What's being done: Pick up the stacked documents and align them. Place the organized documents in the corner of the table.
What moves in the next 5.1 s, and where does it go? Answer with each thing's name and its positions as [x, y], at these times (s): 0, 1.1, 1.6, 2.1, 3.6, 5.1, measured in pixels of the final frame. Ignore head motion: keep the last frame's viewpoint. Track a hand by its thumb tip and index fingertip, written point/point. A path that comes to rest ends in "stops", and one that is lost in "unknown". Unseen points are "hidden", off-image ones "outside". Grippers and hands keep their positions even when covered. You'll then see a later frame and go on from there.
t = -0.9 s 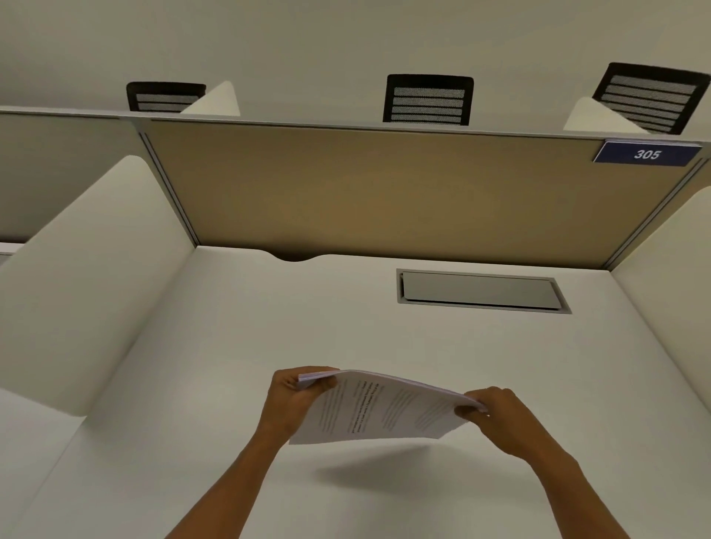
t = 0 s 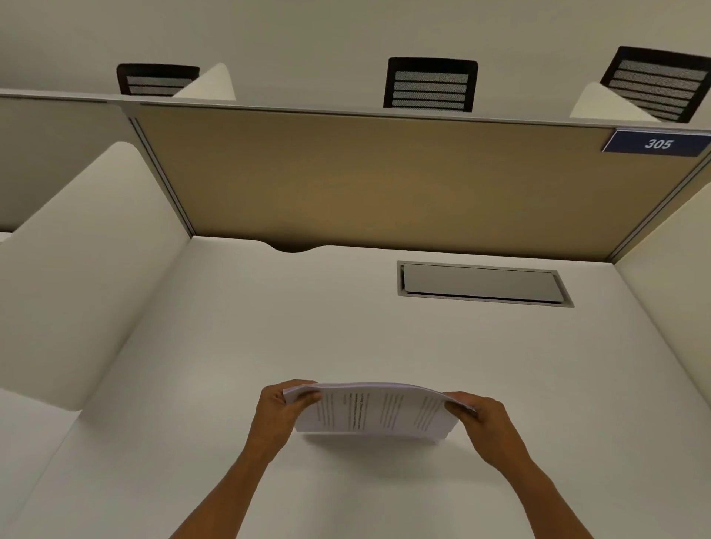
stack of printed white documents: [375, 409] [377, 410] [382, 403] [380, 409] [352, 390] [215, 306]
left hand: [318, 392]/[322, 388] [316, 411]/[318, 398] [320, 404]/[322, 392] [323, 412]/[326, 400] [315, 358]/[318, 357] [172, 345]/[173, 341]
right hand: [450, 403]/[434, 397] [446, 412]/[435, 414] [451, 416]/[450, 423] [446, 412]/[440, 418] [408, 373]/[397, 368] [250, 340]/[251, 335]

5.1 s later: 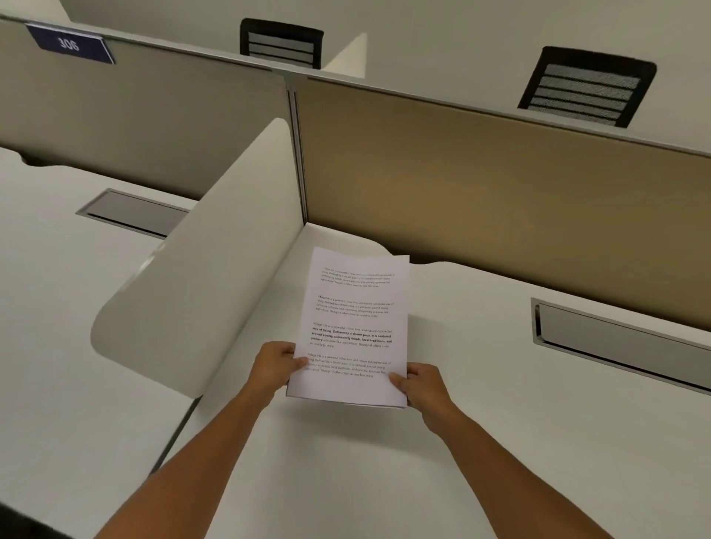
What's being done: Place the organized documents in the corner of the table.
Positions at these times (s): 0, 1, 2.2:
stack of printed white documents: [353, 327] [321, 288] [323, 286]
left hand: [306, 361]/[307, 357] [281, 305]/[278, 301] [278, 297]/[277, 299]
right hand: [389, 375]/[387, 368] [339, 324]/[340, 326] [341, 332]/[340, 328]

